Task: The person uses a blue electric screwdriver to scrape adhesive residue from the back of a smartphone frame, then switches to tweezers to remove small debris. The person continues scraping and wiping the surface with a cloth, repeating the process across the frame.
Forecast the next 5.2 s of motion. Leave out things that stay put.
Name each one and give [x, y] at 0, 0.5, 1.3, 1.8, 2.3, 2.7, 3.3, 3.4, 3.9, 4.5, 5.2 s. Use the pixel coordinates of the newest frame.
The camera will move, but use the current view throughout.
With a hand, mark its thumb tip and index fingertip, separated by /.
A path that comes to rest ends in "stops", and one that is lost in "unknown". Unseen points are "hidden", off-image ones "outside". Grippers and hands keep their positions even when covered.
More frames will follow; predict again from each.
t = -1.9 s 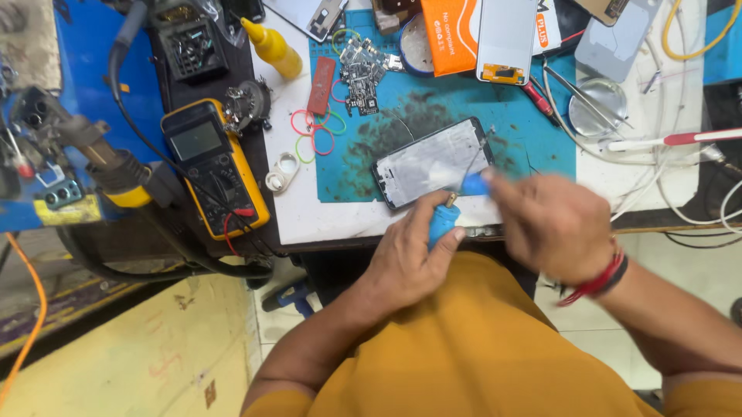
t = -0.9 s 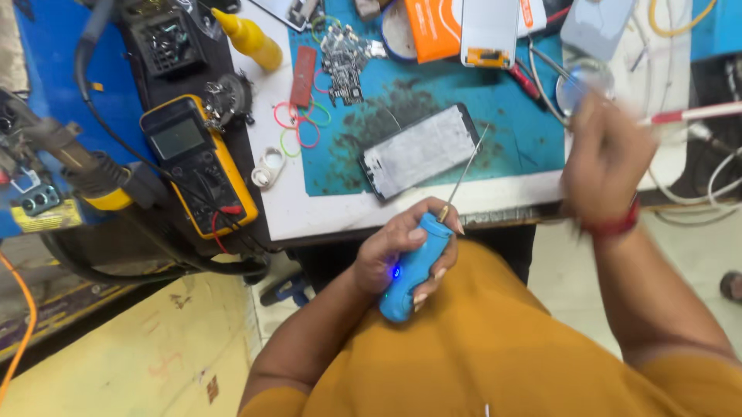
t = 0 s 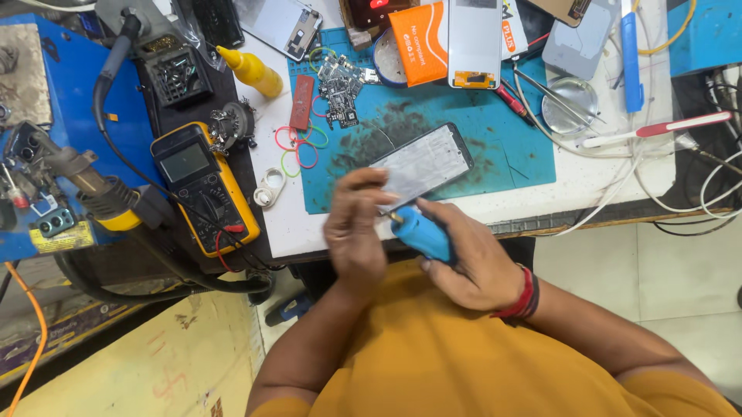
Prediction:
blue electric screwdriver: [423, 236] [502, 227] [508, 225] [477, 236] [469, 241] [468, 240] [466, 237] [466, 236] [465, 237] [461, 235] [455, 230]
smartphone frame: [419, 168] [421, 171] [422, 183] [367, 131] [354, 137] [351, 137] [349, 137] [349, 138] [353, 138] [356, 138] [363, 140]
left hand: [362, 201]/[385, 202] [426, 200]/[404, 144] [436, 186]/[421, 167] [316, 137]/[369, 91] [276, 151]/[364, 94] [275, 154]/[359, 93] [276, 157]/[354, 94] [277, 158]/[355, 94] [280, 159]/[358, 94] [283, 160]/[361, 95] [289, 161]/[368, 99]
right hand: [434, 262]/[431, 204] [492, 240]/[494, 208] [496, 236]/[503, 205] [463, 250]/[479, 220] [456, 252]/[470, 224] [455, 252]/[471, 225] [453, 248]/[472, 221] [453, 247]/[472, 220] [453, 247]/[470, 220] [449, 248]/[466, 220] [443, 244]/[460, 214]

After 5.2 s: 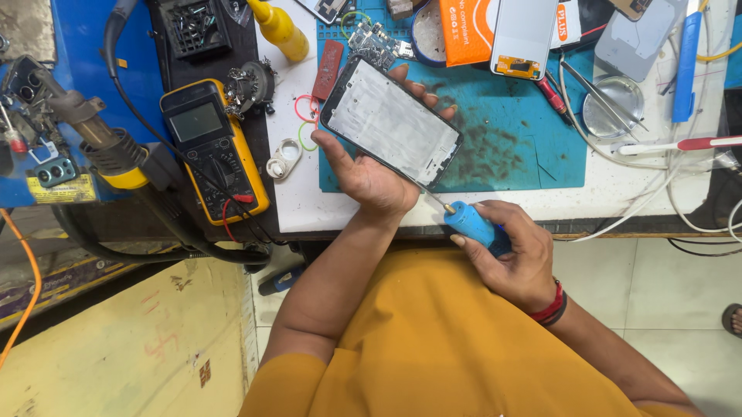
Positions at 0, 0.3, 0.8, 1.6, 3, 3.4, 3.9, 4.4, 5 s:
blue electric screwdriver: [473, 226] [472, 224] [472, 223] [468, 223] [454, 221] [477, 229] [523, 219] [511, 222] [521, 221]
smartphone frame: [391, 122] [395, 123] [399, 124] [399, 125] [416, 138] [395, 135] [391, 127] [384, 118] [434, 140]
left hand: [308, 137]/[397, 77] [312, 138]/[402, 78] [320, 138]/[404, 78] [338, 141]/[395, 78] [360, 160]/[409, 81] [321, 145]/[399, 81] [310, 102]/[410, 79] [304, 103]/[402, 75] [400, 70]/[478, 110]
right hand: [458, 239]/[481, 210] [457, 237]/[480, 208] [456, 237]/[477, 207] [454, 238]/[474, 207] [439, 237]/[454, 202] [462, 242]/[482, 211] [512, 225]/[537, 202] [498, 234]/[521, 208] [521, 228]/[526, 204]

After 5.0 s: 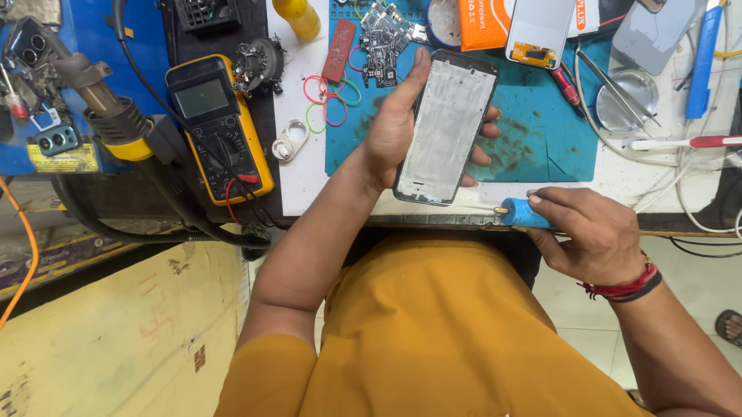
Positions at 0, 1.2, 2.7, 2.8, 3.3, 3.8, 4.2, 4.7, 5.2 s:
blue electric screwdriver: [527, 215] [521, 216] [514, 213] [514, 211] [509, 213] [503, 216] [496, 223] [489, 227] [486, 226]
smartphone frame: [445, 127] [449, 122] [446, 113] [446, 109] [422, 95] [403, 88] [392, 83] [386, 84] [387, 85]
left hand: [414, 51]/[493, 98] [415, 47]/[495, 89] [404, 35]/[490, 78] [402, 35]/[489, 77] [363, 35]/[458, 50] [334, 51]/[428, 34] [316, 64]/[408, 34] [302, 78]/[392, 30] [300, 82]/[391, 31]
right hand: [527, 222]/[534, 198] [521, 226]/[529, 200] [512, 223]/[522, 194] [509, 222]/[520, 195] [500, 221]/[519, 195] [493, 226]/[514, 199] [483, 236]/[507, 208] [474, 240]/[495, 212] [471, 240]/[490, 212]

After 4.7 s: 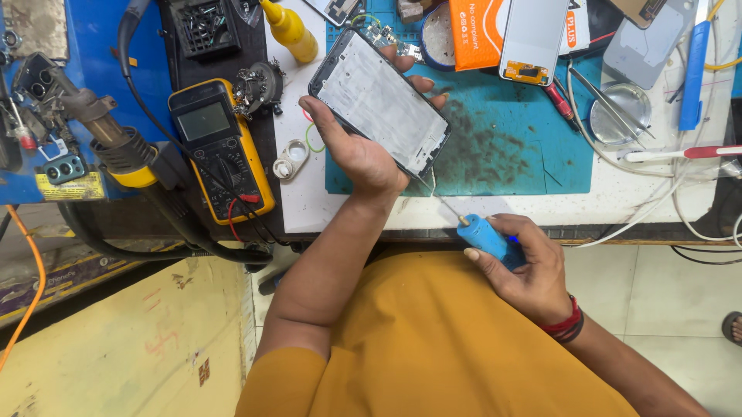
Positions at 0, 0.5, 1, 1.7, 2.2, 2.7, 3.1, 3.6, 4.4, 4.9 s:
blue electric screwdriver: [486, 239] [483, 238] [477, 236] [478, 234] [476, 231] [474, 228] [473, 226] [472, 225] [464, 221] [458, 219]
smartphone frame: [379, 104] [380, 106] [382, 107] [390, 109] [392, 110] [402, 114] [409, 117] [413, 119] stops
left hand: [298, 101]/[384, 54] [297, 106]/[383, 55] [295, 111]/[387, 56] [299, 122]/[390, 58] [302, 124]/[397, 61] [309, 129]/[409, 65] [316, 131]/[418, 69] [326, 133]/[422, 77] [342, 129]/[418, 67] [351, 132]/[421, 65]
right hand: [471, 252]/[491, 224] [468, 252]/[486, 224] [463, 249]/[482, 223] [463, 249]/[482, 220] [460, 245]/[481, 214] [458, 243]/[480, 212] [457, 241]/[479, 211] [456, 239]/[478, 209] [449, 237]/[465, 205] [444, 236]/[459, 204]

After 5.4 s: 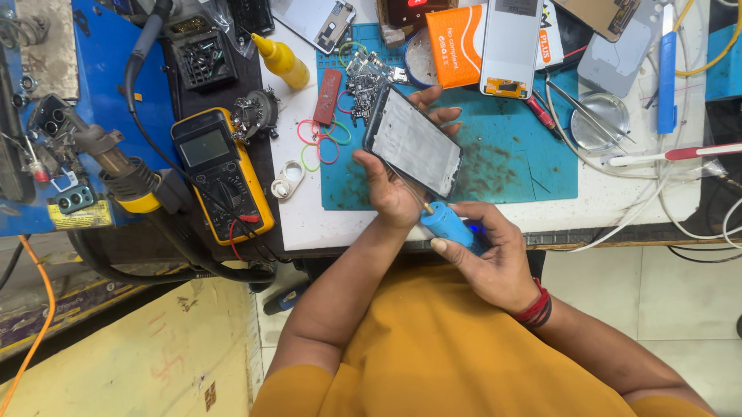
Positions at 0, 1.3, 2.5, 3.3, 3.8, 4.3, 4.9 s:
blue electric screwdriver: [450, 228] [490, 282] [496, 249] [487, 249] [488, 244] [488, 244] [500, 249]
smartphone frame: [413, 142] [445, 172] [449, 138] stops
left hand: [353, 156]/[417, 91] [458, 202]/[414, 128] [390, 156]/[429, 141] stops
right hand: [436, 244]/[450, 212] [487, 302]/[497, 264] [483, 260]/[502, 234] [471, 261]/[490, 235] [472, 253]/[494, 227] [474, 254]/[497, 228] [488, 261]/[510, 233]

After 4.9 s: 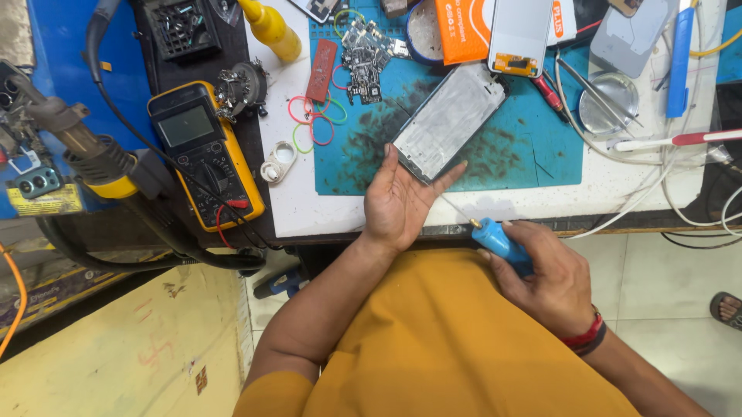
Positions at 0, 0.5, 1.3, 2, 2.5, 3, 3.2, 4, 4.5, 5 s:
blue electric screwdriver: [499, 243] [491, 238] [486, 240] [476, 209] [473, 195] [507, 235] [495, 247] [498, 251] [496, 252] [486, 256]
smartphone frame: [449, 123] [448, 125] [450, 126] [442, 129] [439, 170] [406, 121] [393, 122] [378, 124] [379, 122] [372, 122]
left hand: [386, 145]/[428, 122] [382, 145]/[430, 124] [382, 145]/[429, 125] [373, 161]/[419, 138] [367, 149]/[442, 149] [328, 134]/[428, 83] [312, 148]/[411, 78] [304, 171]/[391, 81] [305, 165]/[391, 80] [292, 166]/[384, 76]
right hand: [485, 255]/[509, 227] [478, 251]/[501, 224] [470, 251]/[494, 223] [471, 220]/[477, 190] [467, 211]/[462, 181] [487, 246]/[508, 215] [481, 259]/[499, 234] [489, 263]/[510, 233] [485, 266]/[506, 236] [472, 267]/[491, 239]

